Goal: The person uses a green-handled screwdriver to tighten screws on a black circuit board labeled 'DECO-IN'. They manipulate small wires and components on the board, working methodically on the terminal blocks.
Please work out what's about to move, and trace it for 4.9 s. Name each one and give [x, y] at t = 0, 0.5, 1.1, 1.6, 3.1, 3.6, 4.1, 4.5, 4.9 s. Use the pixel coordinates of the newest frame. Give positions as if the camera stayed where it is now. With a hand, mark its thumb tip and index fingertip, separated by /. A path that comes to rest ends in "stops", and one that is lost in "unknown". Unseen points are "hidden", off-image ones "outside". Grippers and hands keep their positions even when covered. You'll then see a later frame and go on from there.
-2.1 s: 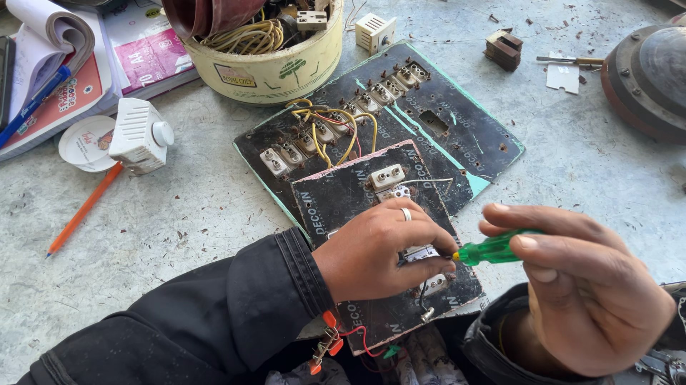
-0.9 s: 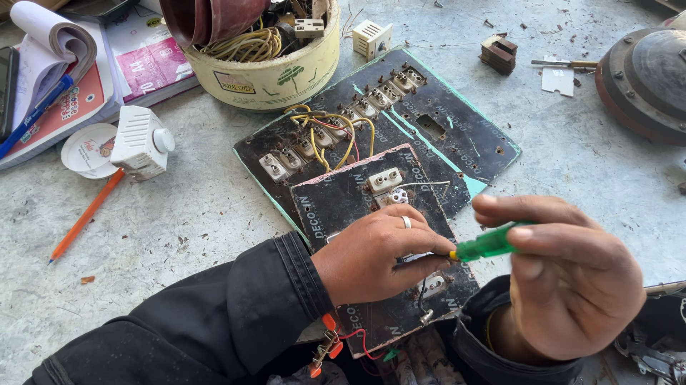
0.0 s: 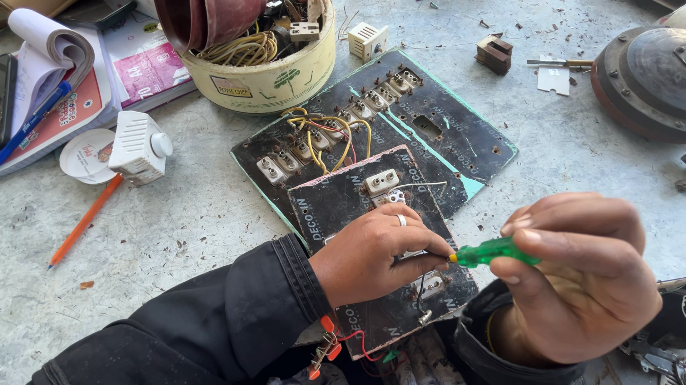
right hand: [494, 257]/[530, 232] [502, 256]/[524, 237] [516, 253]/[530, 228] [518, 261]/[529, 244] [506, 271]/[541, 254] [498, 272]/[534, 251] [515, 272]/[539, 251] [499, 257]/[526, 238] [485, 262]/[528, 229]

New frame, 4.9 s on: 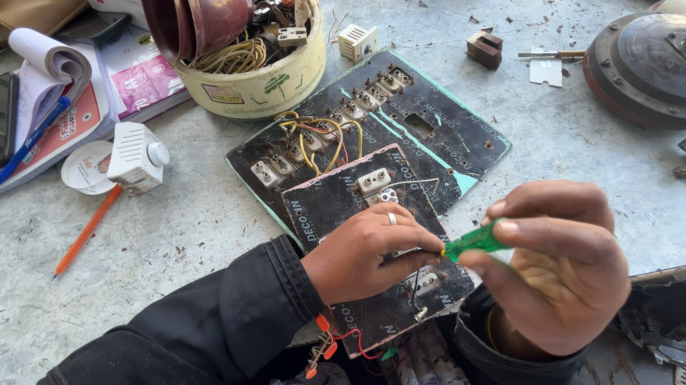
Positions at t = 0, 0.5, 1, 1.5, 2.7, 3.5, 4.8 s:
green-handled screwdriver: [472, 243] [471, 244] [464, 253] [467, 253] [470, 248] [473, 263] [472, 269]
left hand: [432, 267]/[441, 249] [431, 269]/[442, 251] [433, 272]/[443, 252] [430, 272]/[442, 252] [430, 270]/[436, 252] [434, 293]/[442, 272] [436, 293]/[437, 275]
right hand: [472, 256]/[511, 221] [475, 257]/[508, 224] [471, 266]/[494, 236] [490, 266]/[491, 240] [455, 276]/[473, 216] [456, 280]/[473, 226] [485, 283]/[477, 246]

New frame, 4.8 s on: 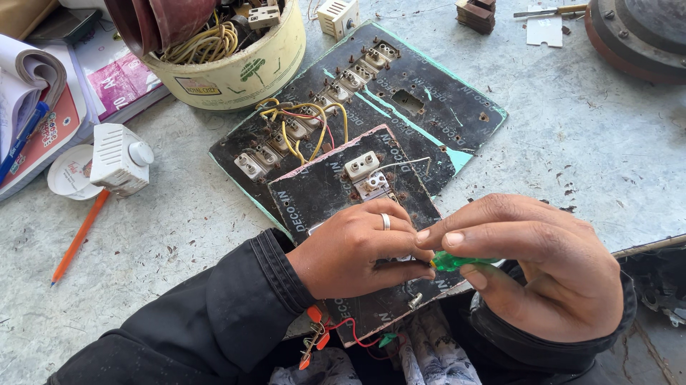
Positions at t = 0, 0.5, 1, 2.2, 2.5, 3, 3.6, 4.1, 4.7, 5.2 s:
green-handled screwdriver: [452, 262] [448, 264] hidden [433, 275] [431, 274] [431, 274] [423, 274] [419, 269] [438, 273] [430, 278]
left hand: [425, 283]/[426, 263] [426, 284]/[430, 261] [420, 283]/[424, 263] [415, 283]/[429, 268] stops
right hand: [469, 275]/[455, 238] [459, 276]/[446, 242] [543, 323]/[491, 325] [560, 299]/[496, 299] [559, 306]/[502, 308] [567, 305]/[504, 305] [542, 303]/[495, 302] [543, 305]/[496, 300] [631, 348]/[558, 313] [573, 297]/[534, 323]

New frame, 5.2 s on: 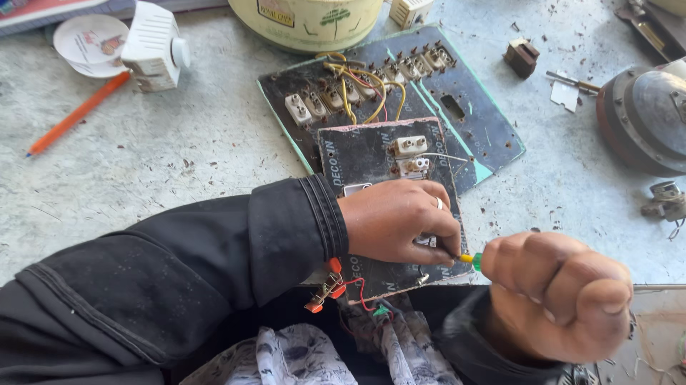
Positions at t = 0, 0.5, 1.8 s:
green-handled screwdriver: [479, 262] [484, 250] [484, 245]
right hand: [632, 290]/[563, 314] [683, 254]/[582, 280] [625, 258]/[588, 233]

